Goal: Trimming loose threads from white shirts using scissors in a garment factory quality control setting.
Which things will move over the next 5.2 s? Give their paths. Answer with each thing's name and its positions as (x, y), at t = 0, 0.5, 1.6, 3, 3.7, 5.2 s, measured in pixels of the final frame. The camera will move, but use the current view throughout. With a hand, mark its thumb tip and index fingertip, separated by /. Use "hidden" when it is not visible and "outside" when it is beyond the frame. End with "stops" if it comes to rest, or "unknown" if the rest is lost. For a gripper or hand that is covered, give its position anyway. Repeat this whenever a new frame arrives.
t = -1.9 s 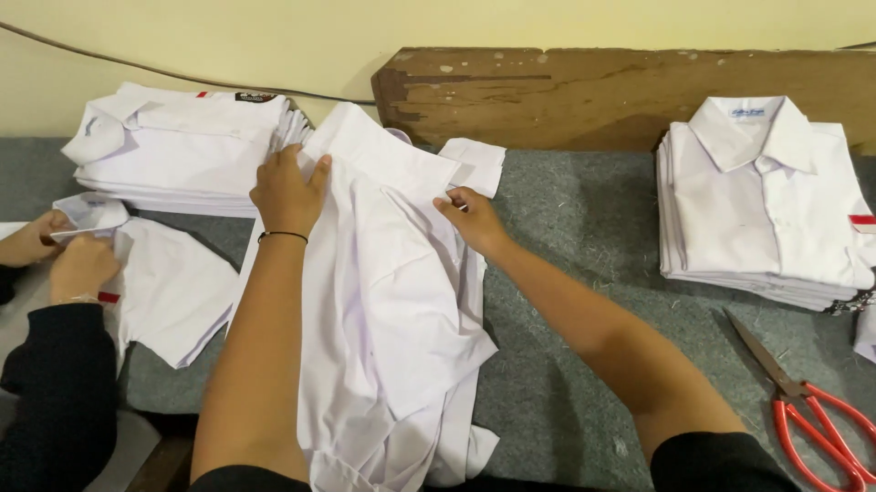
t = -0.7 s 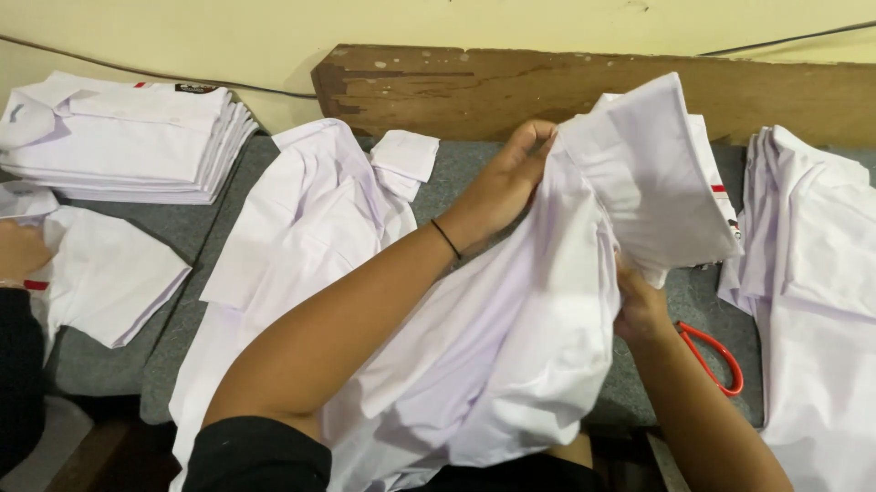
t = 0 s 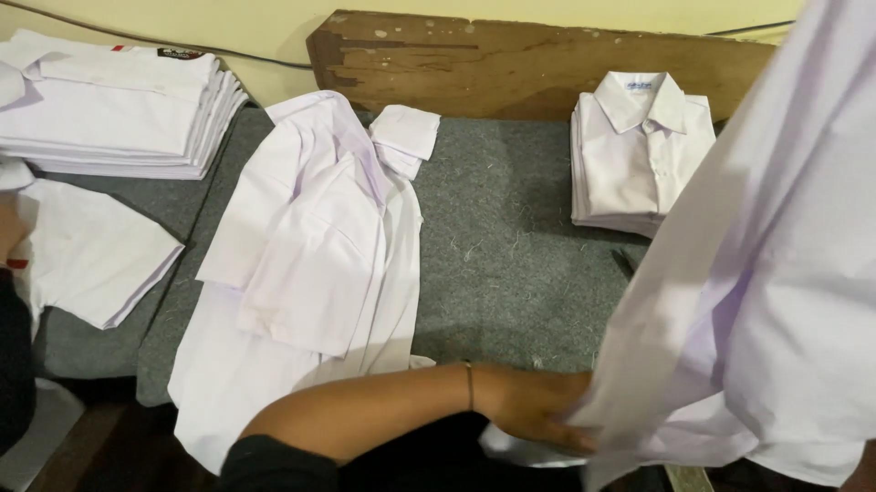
white collared shirt: (760, 287) (583, 331) (511, 298) (491, 319) (497, 330) (499, 345)
left hand: (590, 448)/(618, 400) (568, 430)/(578, 419) (356, 308)/(359, 307) (437, 207)/(432, 147) (351, 160)/(353, 132) (429, 301)/(425, 258)
right hand: (801, 89)/(790, 61) (498, 194)/(494, 189) (517, 356)/(517, 350) (563, 283)/(560, 251) (714, 312)/(710, 315) (723, 349)/(733, 325)

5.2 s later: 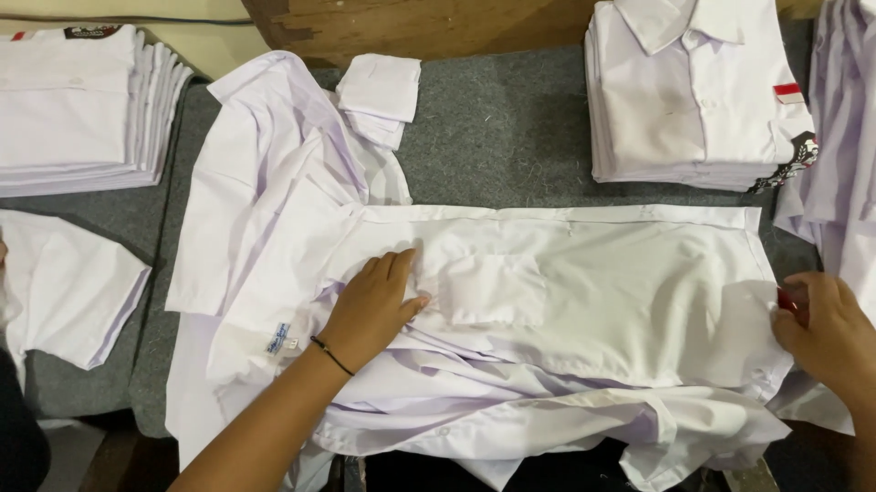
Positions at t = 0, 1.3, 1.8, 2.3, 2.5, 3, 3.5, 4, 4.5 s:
white collared shirt: (513, 328) (513, 330) (510, 330) (514, 326) (514, 327) (510, 326) (505, 327) (497, 323) (486, 323)
red-handled scissors: (786, 298) hidden hidden (717, 227) (624, 242) (538, 212) (513, 209) (497, 205) (440, 260)
left hand: (425, 299)/(415, 249) (436, 265)/(435, 275) (392, 235)/(398, 250) (425, 256)/(424, 271) (441, 269)/(434, 282) (412, 249)/(419, 266) (392, 242)/(398, 256) (383, 243)/(391, 257) (378, 243)/(387, 257)

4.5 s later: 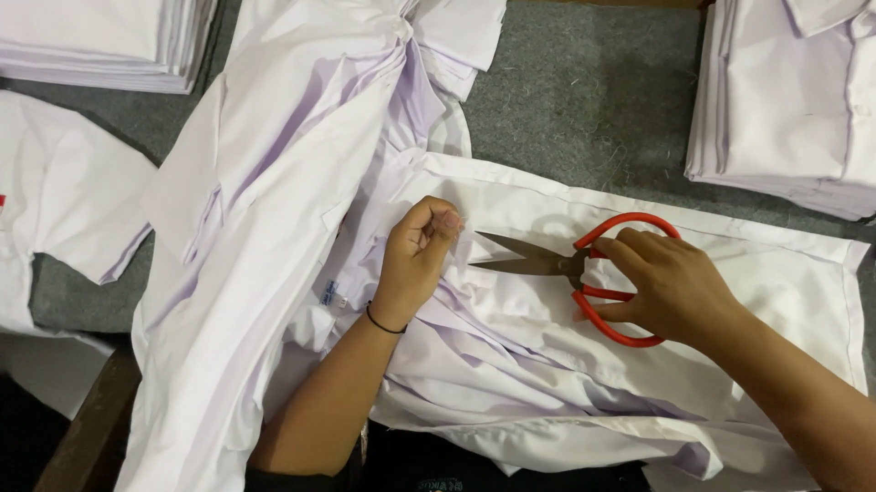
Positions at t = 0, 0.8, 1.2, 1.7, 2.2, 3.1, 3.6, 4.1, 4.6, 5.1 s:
red-handled scissors: (576, 265) (552, 257) (553, 257) (610, 218) (627, 207) (585, 234) (581, 246) (577, 250) (624, 205) (650, 180)
left hand: (454, 214)/(458, 231) (455, 210)/(458, 227) (454, 208)/(459, 227) (475, 210)/(476, 218) (522, 130)/(527, 119) (456, 250)/(450, 252) (459, 252)/(454, 262) (432, 240)/(453, 243) (472, 186)/(466, 192) (501, 175)/(511, 158)
right hand: (588, 301)/(592, 247) (570, 298)/(572, 242) (568, 294)/(573, 245) (596, 266)/(620, 215) (607, 248)/(636, 207) (594, 281)/(608, 226) (600, 276)/(598, 230) (598, 278)/(597, 235) (631, 247)/(640, 202) (636, 220)/(662, 177)

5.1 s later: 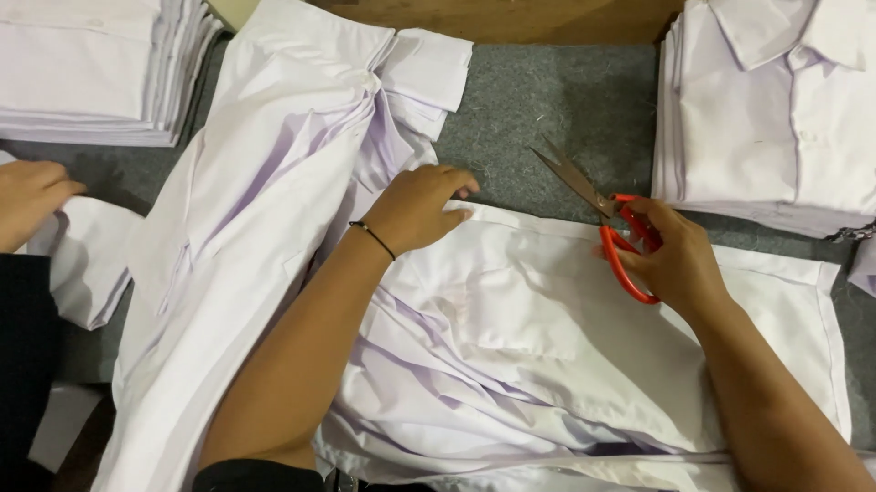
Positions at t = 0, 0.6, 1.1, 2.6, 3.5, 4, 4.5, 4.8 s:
white collared shirt: (520, 348) (521, 347) (533, 349) (537, 334) (525, 332) stops
red-handled scissors: (608, 210) (613, 212) (694, 197) (566, 278) (587, 253) (586, 255) (594, 251) (554, 296)
left hand: (465, 212)/(474, 196) (492, 226)/(503, 203) (513, 208)/(528, 197) (460, 204)/(452, 198) (459, 240)/(458, 245) (456, 255)/(446, 229) (503, 263)/(498, 252) (508, 268)/(493, 259)
right hand: (597, 250)/(619, 207) (589, 239)/(591, 219) (606, 225)/(643, 211) (527, 282)/(553, 264) (549, 252)/(574, 241) (547, 253)/(572, 241) (544, 271)/(562, 253) (521, 301)/(544, 286)

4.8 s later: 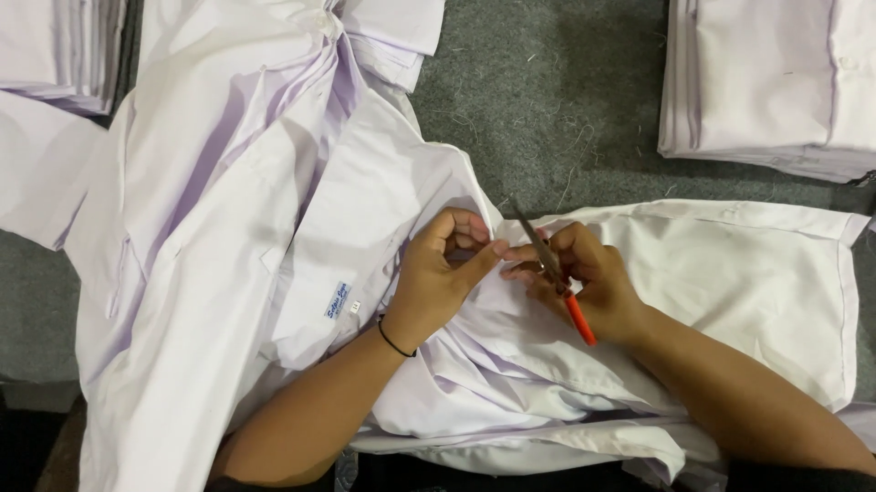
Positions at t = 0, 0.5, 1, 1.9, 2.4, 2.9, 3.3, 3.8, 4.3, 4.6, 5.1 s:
red-handled scissors: (556, 275) (585, 245) (577, 250) (611, 257) (615, 256) (615, 256) (612, 253) (619, 261) (615, 263) (614, 263) (603, 265)
left hand: (503, 244)/(485, 234) (495, 241)/(497, 240) (498, 245)/(504, 247) (477, 229)/(480, 230) (476, 227)/(479, 228) (477, 229)/(477, 229) (477, 225)/(477, 225) (486, 239)/(485, 248) (485, 247)/(496, 241) (485, 248)/(495, 245) (489, 253)/(480, 237)
right hand: (519, 280)/(545, 264) (534, 249)/(555, 234) (531, 253)/(550, 235) (618, 298)/(607, 271) (620, 297)/(613, 272) (615, 299)/(613, 269) (614, 290)/(614, 255) (622, 304)/(611, 267) (633, 308)/(613, 277) (634, 308)/(615, 277) (627, 304)/(610, 287)

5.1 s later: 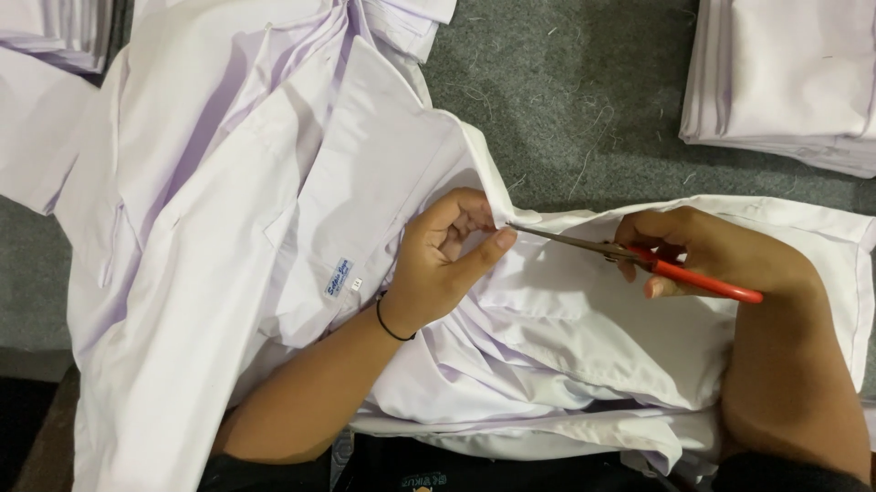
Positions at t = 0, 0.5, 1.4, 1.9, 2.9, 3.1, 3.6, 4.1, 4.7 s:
white collared shirt: (531, 309) (530, 311) (531, 310) (535, 310) (538, 310) (542, 319) (531, 341) (516, 332) (506, 328)
red-handled scissors: (621, 253) (660, 241) (639, 235) (637, 210) (661, 185) (646, 192) (637, 284) (680, 206) (660, 204)
left hand: (507, 235)/(498, 218) (506, 235)/(499, 230) (490, 216)/(501, 205) (501, 224)/(512, 231) (501, 216)/(499, 202) (492, 205)/(505, 201) (544, 178)/(540, 129) (537, 213)/(534, 158) (532, 223)/(528, 156)
right hand: (647, 294)/(625, 276) (700, 269)/(639, 271) (637, 283)/(627, 234) (626, 259)/(650, 189) (627, 217)/(685, 175) (610, 222)/(666, 191) (594, 308)/(611, 281) (645, 241)/(730, 179) (620, 235)/(696, 175)

